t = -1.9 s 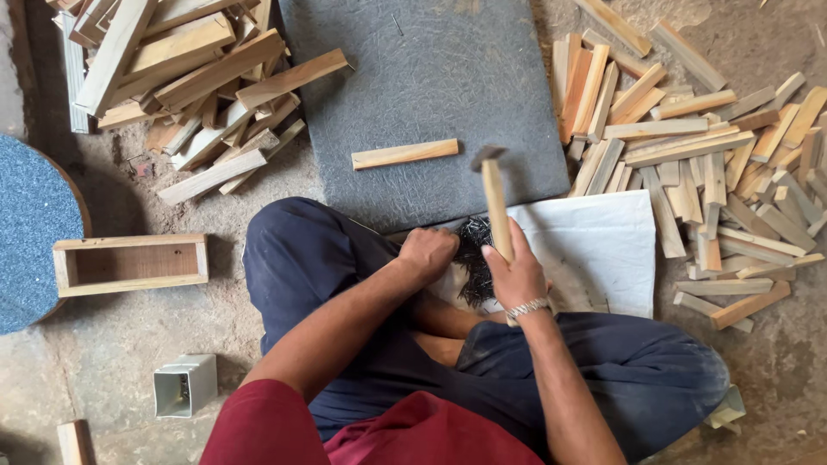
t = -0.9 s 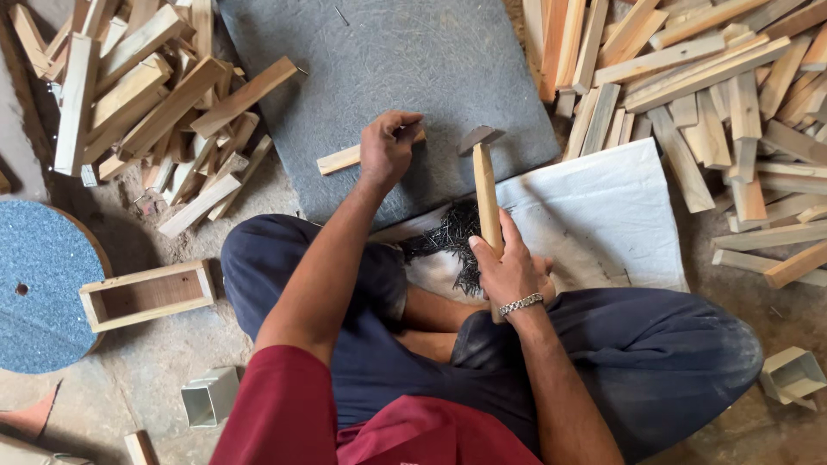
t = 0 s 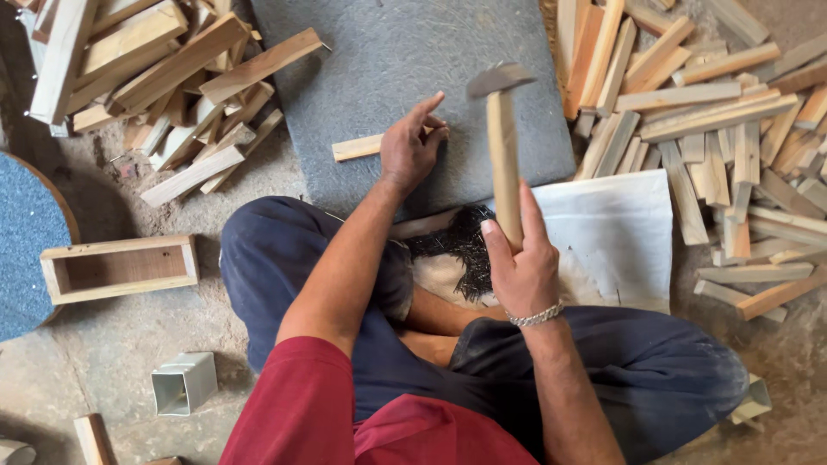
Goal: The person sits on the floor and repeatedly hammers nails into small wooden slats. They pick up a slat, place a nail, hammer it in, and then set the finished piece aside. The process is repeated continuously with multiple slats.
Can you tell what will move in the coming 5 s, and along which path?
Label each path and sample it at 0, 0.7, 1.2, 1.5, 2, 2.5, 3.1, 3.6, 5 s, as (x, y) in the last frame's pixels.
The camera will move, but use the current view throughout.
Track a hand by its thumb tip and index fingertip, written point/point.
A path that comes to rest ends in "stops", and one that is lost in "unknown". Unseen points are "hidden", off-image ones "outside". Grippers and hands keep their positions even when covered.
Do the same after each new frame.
wooden-handled hammer: (504, 161) (472, 178) (473, 233) (491, 234) (492, 250) (500, 237) (509, 220) (519, 219) (508, 182)
pale wooden slat: (385, 143) (384, 141) (339, 160) (208, 118) (215, 198) (215, 198) (215, 198) (215, 198) hidden
pale wooden slat with orange streak: (602, 52) (602, 52) (602, 52) (602, 52) (610, 40) (615, 52) (468, 131) (451, 134) (434, 98)
left hand: (445, 132)/(441, 96) (425, 133)/(420, 83) (353, 161)/(356, 158) (247, 151)/(222, 111) (591, 83)/(576, 80) (608, 99)/(589, 101) (455, 147)/(453, 144) (420, 154)/(421, 148) (471, 211)/(469, 200)
right hand: (490, 229)/(525, 188) (475, 215)/(504, 177) (463, 258)/(467, 239) (475, 251)/(473, 240) (486, 241)/(479, 236) (491, 241)/(485, 236) (495, 236)/(491, 235) (507, 239)/(501, 232) (489, 214)/(511, 189)

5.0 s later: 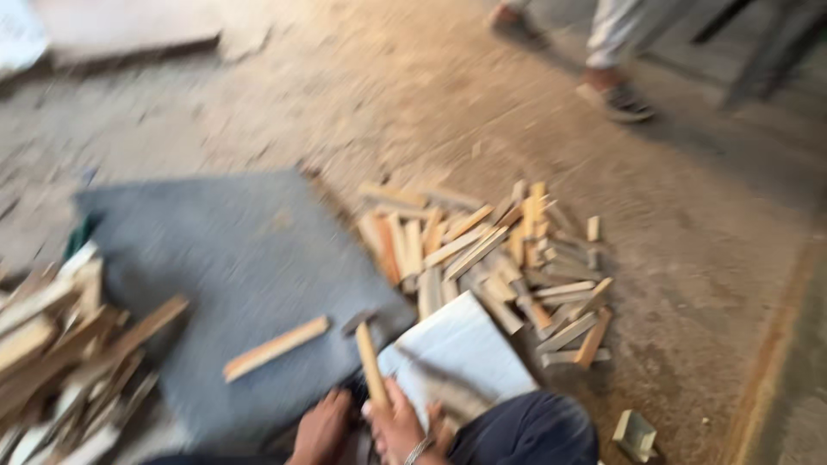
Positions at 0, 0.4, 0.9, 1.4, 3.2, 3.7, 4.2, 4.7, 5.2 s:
wooden-handled hammer: (372, 372) (374, 358) (398, 361) (428, 365) hidden hidden hidden (418, 415) (370, 403)
pale wooden slat with orange streak: (275, 349) (275, 349) (275, 349) (275, 349) hidden hidden hidden (291, 396) (256, 426)
left hand: (352, 413)/(347, 403) (411, 382)/(382, 360) unknown
right hand: (369, 405)/(377, 376) (374, 363)/(380, 347) unknown

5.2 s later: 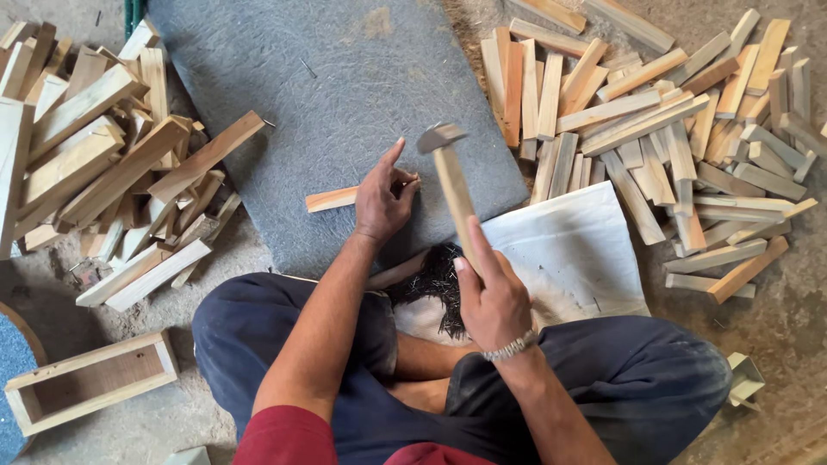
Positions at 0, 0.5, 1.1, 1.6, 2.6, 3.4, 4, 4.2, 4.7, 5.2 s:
wooden-handled hammer: (457, 207) (473, 203) (482, 254) (478, 278) (476, 255) (478, 268) (480, 258) (484, 255) (488, 245) (487, 237)
pale wooden slat with orange streak: (359, 195) (365, 193) (365, 205) (394, 178) (366, 195) (366, 195) (366, 195) (366, 195) (369, 181) (371, 173)
left hand: (416, 184)/(399, 138) (415, 185)/(395, 133) (409, 197)/(409, 161) (398, 181)/(369, 164) (417, 311)/(415, 291) (430, 291)/(418, 286) (421, 253)/(419, 239) (418, 194)/(417, 195) (424, 158)/(423, 153) (426, 156)/(428, 150)
right hand: (460, 266)/(474, 221) (476, 272)/(497, 228) (476, 301)/(494, 259) (468, 304)/(490, 267) (464, 285)/(488, 245) (462, 296)/(485, 256) (469, 283)/(487, 246) (474, 280)/(491, 243) (476, 274)/(497, 239) (474, 268)/(495, 231)

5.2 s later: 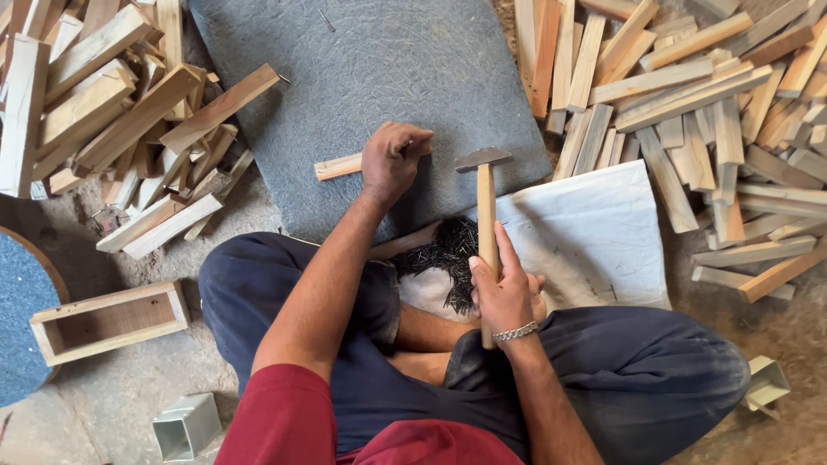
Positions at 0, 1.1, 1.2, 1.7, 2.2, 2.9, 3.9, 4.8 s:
wooden-handled hammer: (487, 232) (459, 198) (470, 200) (482, 232) (444, 223) (437, 229) (450, 235) (462, 234)
pale wooden slat with orange streak: (370, 160) (369, 146) (369, 133) (289, 123) hidden hidden hidden hidden
reddish-orange wooden slat: (545, 59) (545, 59) (545, 59) (545, 59) (545, 59) (538, 34) (349, 143) (358, 149)
left hand: (427, 143)/(428, 137) (411, 134)/(396, 76) (411, 130)/(404, 76) (266, 139)/(303, 125) (395, 126)/(388, 119) (542, 124)/(523, 80) (308, 161)/(322, 152) (431, 251)/(421, 244)
right hand: (471, 265)/(498, 226) (453, 244)/(470, 197) (461, 256)/(483, 212) (465, 264)/(493, 225) (428, 249)/(454, 209) (426, 255)/(441, 234) (435, 260)/(462, 221) (448, 261)/(472, 219)

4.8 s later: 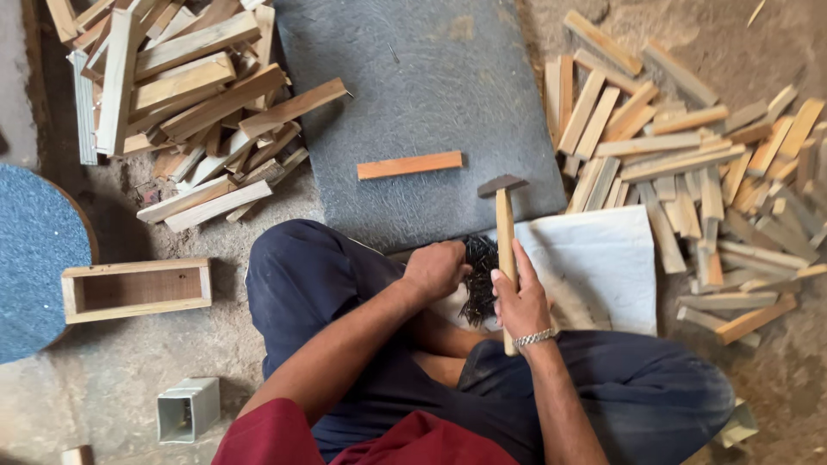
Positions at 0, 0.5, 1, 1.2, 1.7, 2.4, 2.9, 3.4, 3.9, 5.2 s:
wooden-handled hammer: (507, 252) (508, 252) (508, 246) (510, 240) (507, 234) (532, 137) (505, 195) (502, 240) (492, 234) (484, 234)
reddish-orange wooden slat: (410, 165) (410, 165) (408, 166) (408, 162) (411, 157) (409, 148) (405, 148) (461, 119) (402, 151) (380, 161)
left hand: (467, 269)/(456, 262) (461, 240)/(458, 230) (458, 151)/(461, 143) (456, 147)/(459, 140) (459, 151)/(466, 141) (457, 145)/(442, 94) (449, 144)/(447, 109) (429, 118)/(406, 101) (390, 163)/(379, 148) (449, 256)/(450, 257)
right hand: (493, 275)/(516, 240) (496, 274)/(516, 243) (497, 269)/(515, 238) (498, 266)/(516, 235) (494, 265)/(516, 232) (513, 202)/(543, 163) (493, 238)/(519, 199) (486, 264)/(513, 231) (477, 260)/(504, 227) (472, 257)/(498, 222)

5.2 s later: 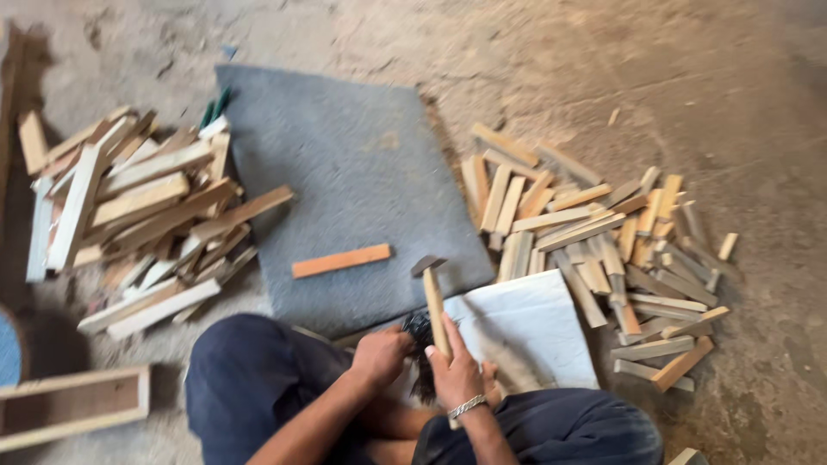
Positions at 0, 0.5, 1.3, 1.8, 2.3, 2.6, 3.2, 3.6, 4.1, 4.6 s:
wooden-handled hammer: (438, 323) (434, 334) (444, 343) (443, 334) (438, 324) (422, 283) (410, 289) (416, 294) (457, 330) (416, 350)
reddish-orange wooden slat: (341, 261) (341, 261) (340, 282) (341, 270) (338, 264) (336, 261) (336, 259) (336, 260) (315, 263) hidden
left hand: (408, 347)/(409, 347) (393, 336)/(390, 323) (385, 261)/(384, 258) (381, 255)/(386, 252) (383, 253)/(389, 243) (384, 254)/(376, 218) (374, 251)/(369, 214) (376, 251)/(372, 217) (318, 271)/(343, 255) (405, 263)/(412, 253)
right hand: (430, 346)/(449, 310) (426, 356)/(442, 320) (435, 372)/(452, 332) (432, 370)/(451, 331) (427, 353)/(445, 314) (415, 323)/(430, 284) (414, 324)/(424, 289) (413, 329)/(428, 292) (447, 353)/(464, 322) (411, 371)/(419, 337)

